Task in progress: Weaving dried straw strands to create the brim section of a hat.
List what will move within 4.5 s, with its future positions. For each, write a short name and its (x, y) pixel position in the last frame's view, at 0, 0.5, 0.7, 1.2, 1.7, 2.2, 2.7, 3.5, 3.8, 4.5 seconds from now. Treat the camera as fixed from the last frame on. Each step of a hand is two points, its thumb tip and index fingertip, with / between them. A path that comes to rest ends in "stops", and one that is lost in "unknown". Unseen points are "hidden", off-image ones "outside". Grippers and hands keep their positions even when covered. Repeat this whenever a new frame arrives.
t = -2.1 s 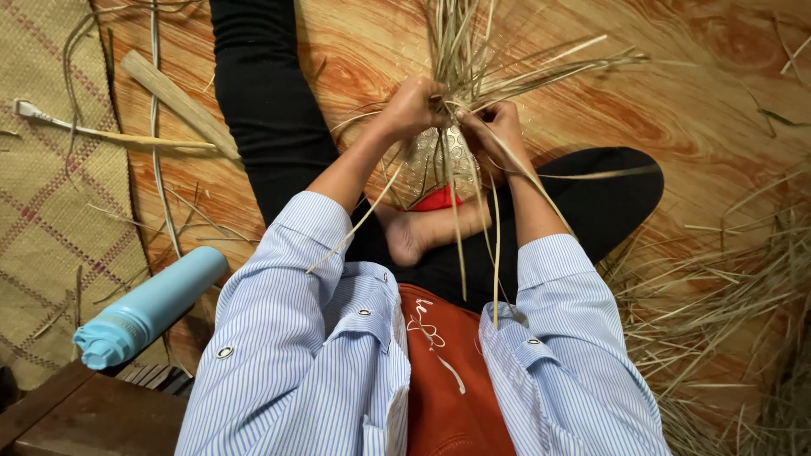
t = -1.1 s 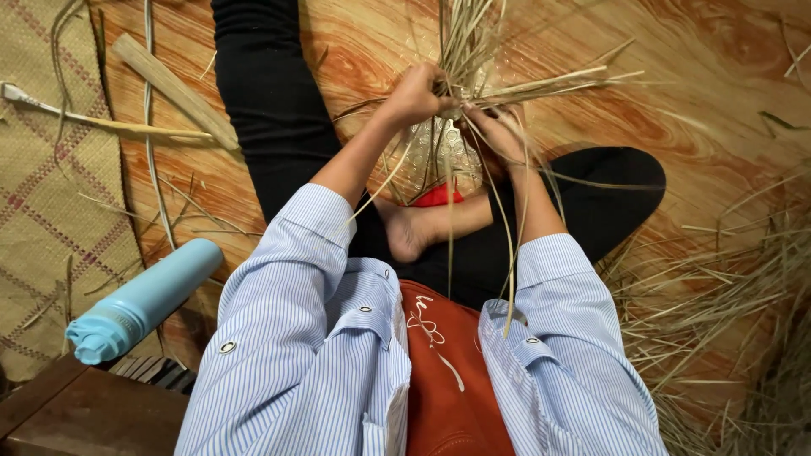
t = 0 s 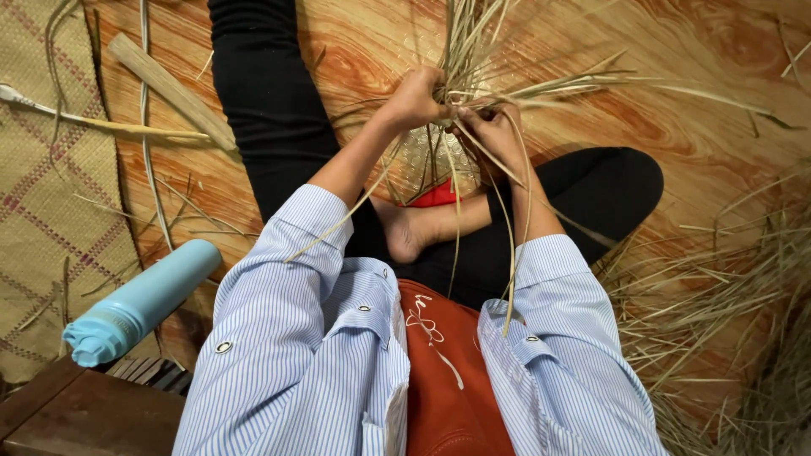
left hand: (458, 113)/(451, 102) (447, 116)/(446, 103) (442, 111)/(443, 111) (451, 109)/(451, 114) (451, 114)/(450, 101) (444, 111)/(448, 106) (447, 107)/(450, 92) (439, 112)/(440, 110) (444, 113)/(441, 109) (449, 103)/(446, 102)
right hand: (459, 112)/(463, 113) (465, 115)/(465, 114) (467, 112)/(471, 117) (464, 112)/(465, 118) (458, 117)/(465, 121) (458, 122)/(458, 111) (458, 117)/(459, 115) (455, 117)/(457, 113) (455, 119)/(455, 116) (475, 119)/(479, 108)

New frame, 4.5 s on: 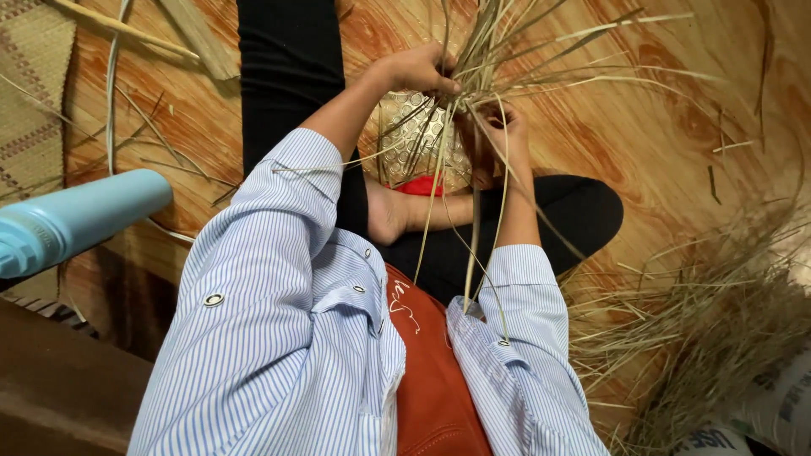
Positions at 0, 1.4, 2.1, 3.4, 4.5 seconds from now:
left hand: (455, 93)/(452, 92) (449, 112)/(451, 104) (466, 111)/(467, 102) (477, 110)/(476, 107) (466, 121)/(464, 113)
right hand: (474, 117)/(480, 108) (470, 119)/(475, 117) (484, 123)/(490, 116) (474, 112)/(479, 109) (535, 142)/(542, 138)

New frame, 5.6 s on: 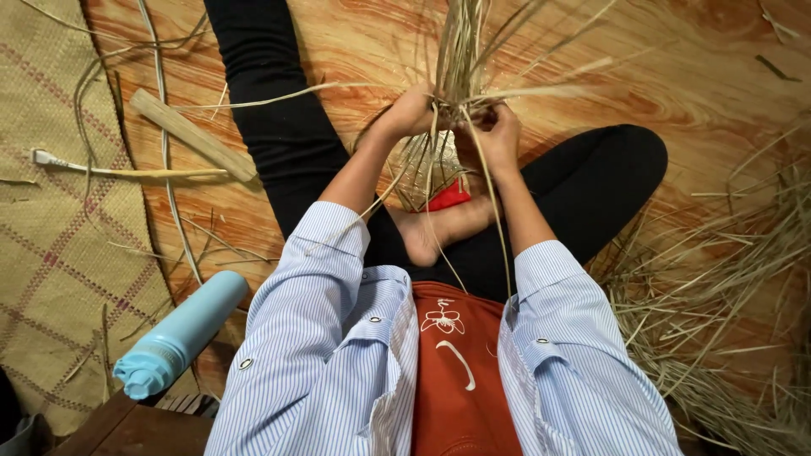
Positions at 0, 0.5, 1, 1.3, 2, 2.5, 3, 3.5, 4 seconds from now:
left hand: (450, 129)/(446, 119) (456, 121)/(454, 117) (460, 114)/(449, 117) (456, 115)/(450, 107) (441, 123)/(441, 122) (441, 121)/(440, 111) (451, 113)/(441, 103) (455, 122)/(453, 118) (458, 121)/(454, 118)
right hand: (461, 124)/(473, 111) (474, 110)/(477, 104) (457, 123)/(467, 108) (464, 119)/(469, 103) (468, 129)/(471, 117) (456, 138)/(450, 126) (450, 153)/(445, 147) (470, 116)/(475, 100) (471, 125)/(470, 107)

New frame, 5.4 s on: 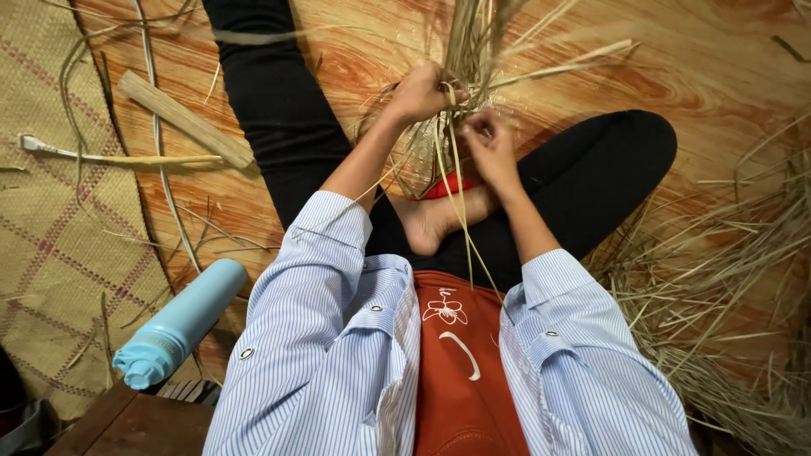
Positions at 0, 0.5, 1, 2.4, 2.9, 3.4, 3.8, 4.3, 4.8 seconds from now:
partly woven bundle of dried straw strands: (465, 96) (465, 93) (456, 90) (462, 83) (458, 86) (458, 78) stops
left hand: (465, 99)/(458, 102) (459, 105)/(460, 102) (463, 105)/(459, 105) (463, 105)/(463, 96) (452, 88)/(451, 73) (461, 79)/(455, 71) (461, 86)/(457, 71) (454, 79)/(454, 66) (467, 82)/(452, 75)
right hand: (473, 126)/(481, 113) (480, 130)/(485, 120) (475, 94)/(473, 87) (477, 88)/(474, 81) (461, 148)/(450, 131) (514, 297)/(454, 274) (508, 102)/(500, 84) (482, 92)/(471, 85) (462, 100)/(469, 95)

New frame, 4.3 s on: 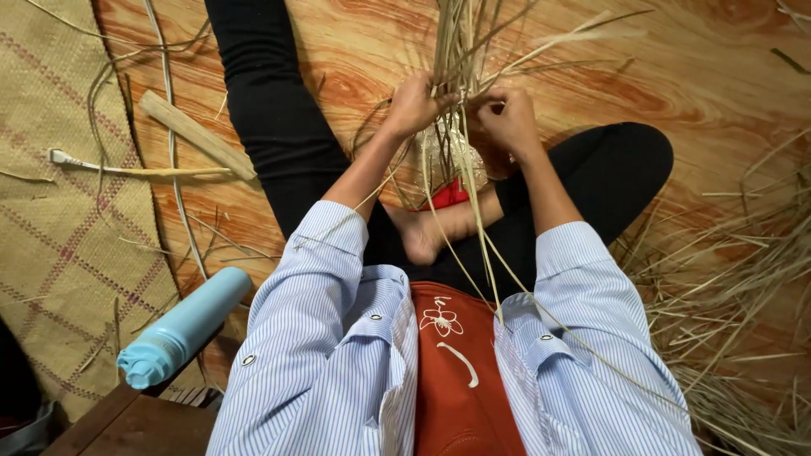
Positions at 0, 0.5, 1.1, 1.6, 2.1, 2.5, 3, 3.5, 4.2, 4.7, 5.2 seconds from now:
partly woven bundle of dried straw strands: (461, 94) (458, 97) (450, 94) (450, 83) (458, 87) (454, 81) (443, 73) (446, 80) (446, 77) (450, 75) (442, 78)
left hand: (456, 98)/(455, 86) (468, 101)/(454, 94) (459, 93)/(448, 86) (455, 80)/(443, 78) (463, 89)/(444, 70) (465, 85)/(442, 69) (458, 70)/(428, 62) (438, 82)/(422, 66) (436, 84)/(434, 84) (447, 84)/(430, 92) (441, 90)/(431, 95)
right hand: (482, 109)/(471, 103) (464, 117)/(470, 113) (434, 130)/(434, 131) (522, 249)/(510, 241) (561, 368)/(564, 366) (550, 134)/(553, 124) (454, 87)/(453, 78) (461, 87)/(470, 82) (455, 93)/(456, 92) (455, 100)/(455, 89) (456, 89)/(459, 87)

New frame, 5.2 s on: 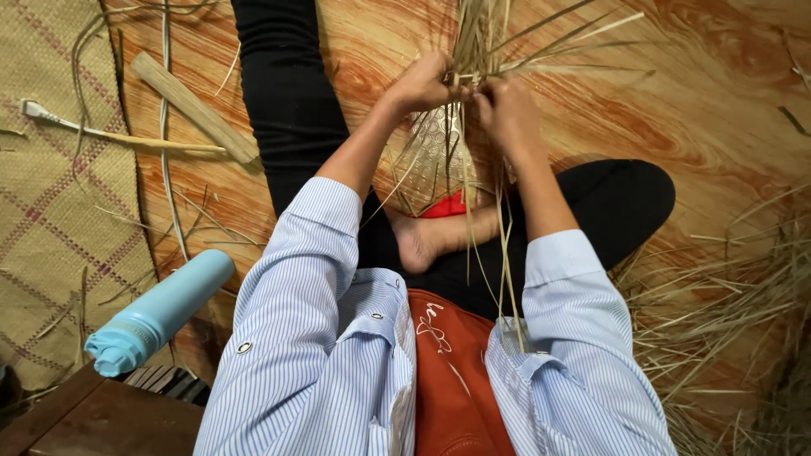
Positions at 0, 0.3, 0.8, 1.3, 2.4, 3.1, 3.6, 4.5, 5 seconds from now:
left hand: (465, 95)/(454, 98) (470, 100)/(465, 95) (480, 99)/(459, 95) (473, 91)/(465, 89) (477, 104)/(461, 92) (473, 104)/(458, 90) (466, 102)/(464, 98) (480, 103)/(468, 106) (469, 105)/(475, 86)
right hand: (479, 97)/(482, 96) (483, 93)/(485, 97) (485, 97)/(487, 93) (486, 106)/(486, 110) (491, 108)/(490, 97) (475, 104)/(481, 102) (477, 106)/(484, 105) (479, 107)/(484, 113) (479, 110)/(481, 100)

